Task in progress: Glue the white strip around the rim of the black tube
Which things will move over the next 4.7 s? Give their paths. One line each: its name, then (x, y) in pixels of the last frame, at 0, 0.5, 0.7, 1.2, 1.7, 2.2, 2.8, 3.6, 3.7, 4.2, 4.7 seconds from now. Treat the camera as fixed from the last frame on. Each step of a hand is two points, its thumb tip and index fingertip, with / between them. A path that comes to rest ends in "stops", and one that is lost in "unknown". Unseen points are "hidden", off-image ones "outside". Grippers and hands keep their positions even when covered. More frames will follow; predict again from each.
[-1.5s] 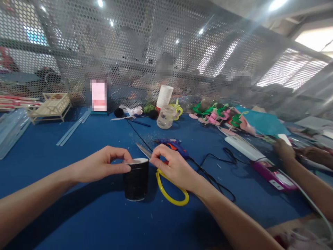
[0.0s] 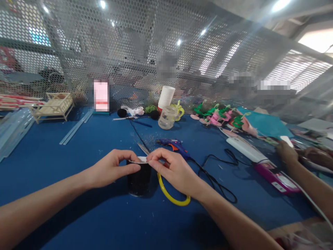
black tube with white rim: (139, 178) (138, 179) (139, 174) (139, 163) (136, 164) (137, 160) (140, 166) (137, 159) stops
blue hot glue gun: (175, 146) (175, 146) (175, 146) (175, 145) (173, 136) (173, 143) (173, 144) (169, 154) stops
left hand: (141, 165)/(139, 170) (143, 166)/(141, 172) (141, 162)/(138, 169) (136, 156)/(133, 161) (128, 159)/(125, 163) (129, 154)/(126, 158) (133, 157)/(129, 162) (131, 152)/(127, 158) stops
right hand: (151, 161)/(152, 167) (148, 164)/(151, 170) (153, 157)/(152, 162) (179, 151)/(177, 151) (172, 147)/(171, 145) (165, 157)/(162, 162) (165, 155)/(162, 162) (159, 163)/(165, 171) stops

